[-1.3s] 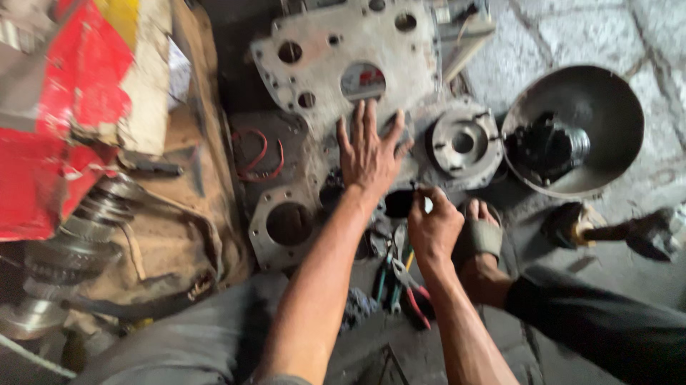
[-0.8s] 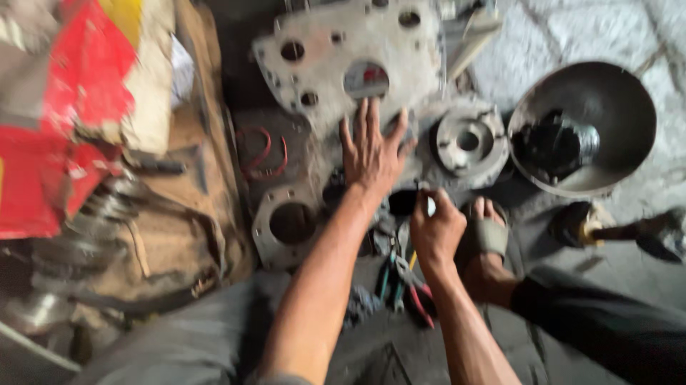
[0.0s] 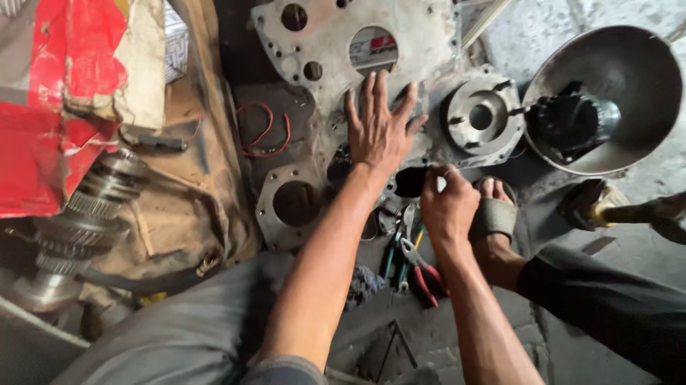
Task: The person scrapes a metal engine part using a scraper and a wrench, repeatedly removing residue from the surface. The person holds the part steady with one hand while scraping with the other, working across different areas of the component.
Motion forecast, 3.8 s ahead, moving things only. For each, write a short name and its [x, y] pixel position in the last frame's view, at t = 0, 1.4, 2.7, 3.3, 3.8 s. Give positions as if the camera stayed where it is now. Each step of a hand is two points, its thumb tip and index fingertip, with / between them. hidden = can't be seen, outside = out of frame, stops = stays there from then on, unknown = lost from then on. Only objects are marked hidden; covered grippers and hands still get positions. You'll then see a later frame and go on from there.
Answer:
flat dark metal scraper blade: [433, 166] [437, 195] [438, 167] [438, 176] [441, 173]
right hand: [431, 181]/[435, 181] [434, 179]/[438, 181] [438, 184]/[442, 184] [440, 172]/[444, 173] [443, 170]/[448, 173]

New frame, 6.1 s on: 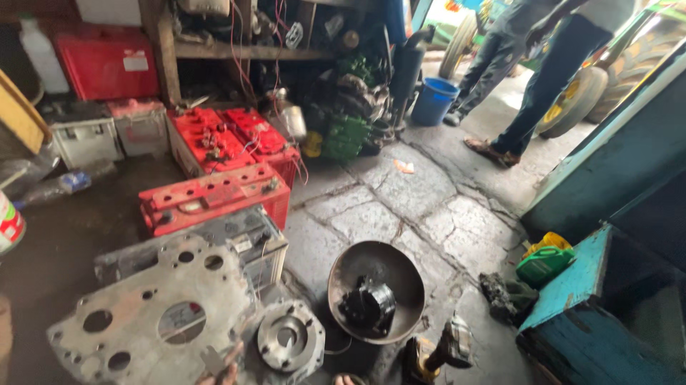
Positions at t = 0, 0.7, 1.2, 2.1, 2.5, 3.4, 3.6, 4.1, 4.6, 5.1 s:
flat dark metal scraper blade: [212, 359] [247, 290] [263, 287] [258, 292] [259, 293] [261, 296] [263, 292] stops
red-handled pliers: hidden outside [290, 280] [276, 278] [280, 276] [277, 281] [279, 279] [282, 265] [285, 258] [283, 276]
left hand: [216, 364]/[213, 370] [262, 300]/[254, 297] [268, 307]/[257, 288] [266, 309]/[254, 290] [268, 312]/[257, 296] [269, 311]/[258, 293] [270, 311]/[256, 291] [270, 313]/[262, 298] [271, 314]/[260, 293] [272, 311]/[262, 292]
right hand: [340, 366]/[341, 356] outside [309, 305]/[282, 270] [288, 295]/[293, 279] [292, 294]/[293, 279] [293, 298]/[306, 282] [294, 297]/[304, 286] [291, 295]/[300, 280] [291, 292]/[305, 281] [293, 297]/[277, 262]

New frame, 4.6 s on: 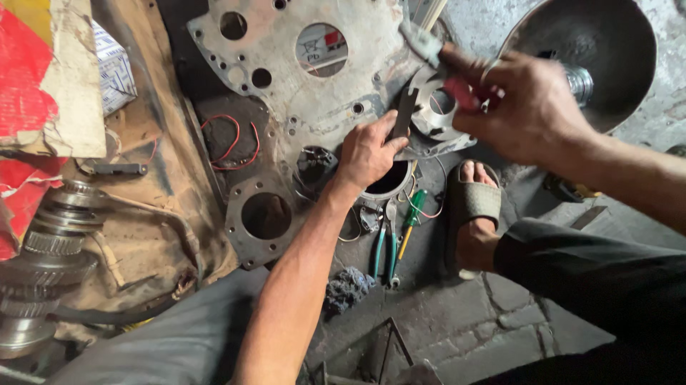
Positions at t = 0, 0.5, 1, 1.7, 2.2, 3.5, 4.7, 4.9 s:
red-handled pliers: [452, 77] [445, 101] [444, 115] [453, 97] [455, 78] [426, 123] [438, 108] [439, 105]
right hand: [451, 126]/[470, 116] [453, 133]/[443, 80] [461, 130]/[475, 114] [454, 132]/[466, 110] [457, 132]/[472, 122] [444, 150]/[456, 123] [460, 133]/[460, 109] [462, 136]/[469, 119]

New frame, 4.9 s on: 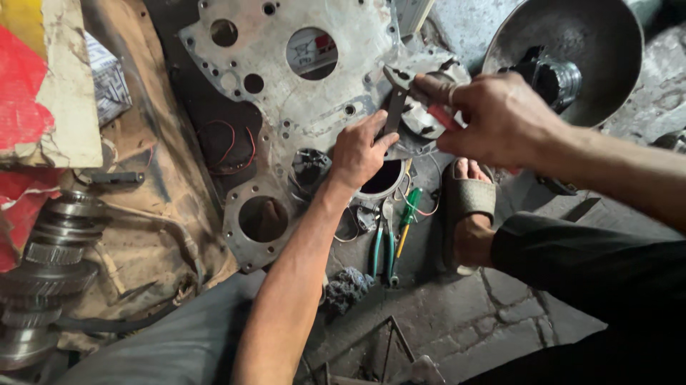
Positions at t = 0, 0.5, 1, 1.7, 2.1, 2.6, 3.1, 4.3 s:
flat dark metal scraper blade: [394, 111] [395, 112] [400, 108] [397, 116] [401, 127] [355, 134] [347, 135] [394, 116]
red-handled pliers: [430, 104] [431, 106] [439, 91] [437, 90] [434, 127] [485, 110] outside [429, 106]
left hand: [396, 136]/[385, 113] [396, 138]/[385, 114] [399, 137]/[388, 116] [396, 142]/[385, 118] [400, 144]/[390, 121] [362, 148]/[349, 129] [354, 151]/[340, 141] [393, 143]/[382, 119]
right hand: [453, 134]/[460, 117] [438, 134]/[453, 112] [446, 118]/[466, 101] [439, 140]/[458, 130] [442, 143]/[453, 135] [510, 143]/[499, 118] outside [430, 142]/[444, 128]

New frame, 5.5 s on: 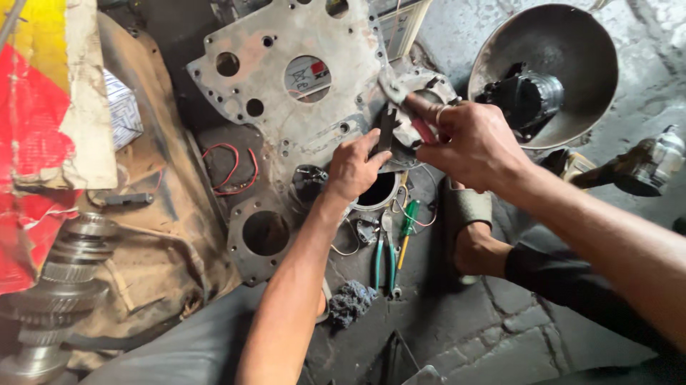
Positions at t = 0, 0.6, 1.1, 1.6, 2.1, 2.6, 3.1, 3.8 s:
flat dark metal scraper blade: [386, 128] [391, 132] [387, 135] [389, 132] [387, 134] [375, 133] [357, 144] [372, 137]
red-handled pliers: [415, 115] [419, 124] [416, 115] [418, 124] [413, 122] [465, 195] [435, 232] [435, 232]
left hand: [389, 153]/[377, 129] [392, 155]/[380, 130] [391, 157]/[379, 133] [390, 157]/[379, 132] [389, 159]/[379, 133] [390, 154]/[380, 140] [376, 162]/[369, 159] [382, 154]/[379, 142]
right hand: [424, 150]/[428, 125] [422, 150]/[436, 141] [420, 149]/[437, 136] [424, 152]/[435, 140] [421, 154]/[434, 140] [449, 208]/[467, 180] [467, 200]/[473, 184] [477, 151]/[467, 139]

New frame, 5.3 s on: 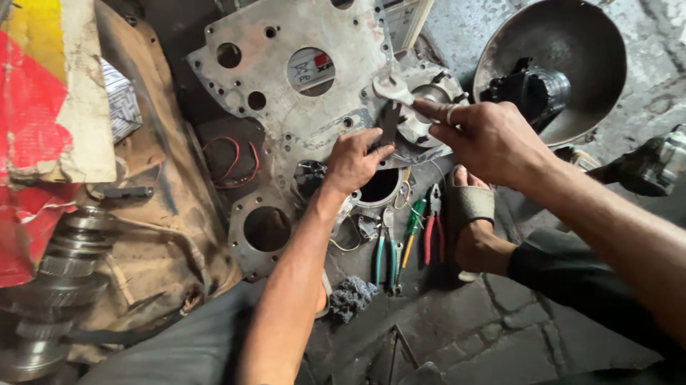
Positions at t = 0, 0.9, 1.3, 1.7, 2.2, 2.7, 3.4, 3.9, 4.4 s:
large silver open-end wrench: [434, 110] [436, 110] [440, 106] [438, 110] [443, 96] [441, 112] [433, 123] [433, 111] [446, 94]
right hand: [435, 128]/[441, 122] [439, 130]/[445, 134] [441, 132]/[441, 124] [441, 132]/[436, 117] [446, 118]/[439, 104] [439, 135]/[450, 143] [435, 143]/[427, 120] [440, 131]/[439, 129] [447, 116]/[445, 118]

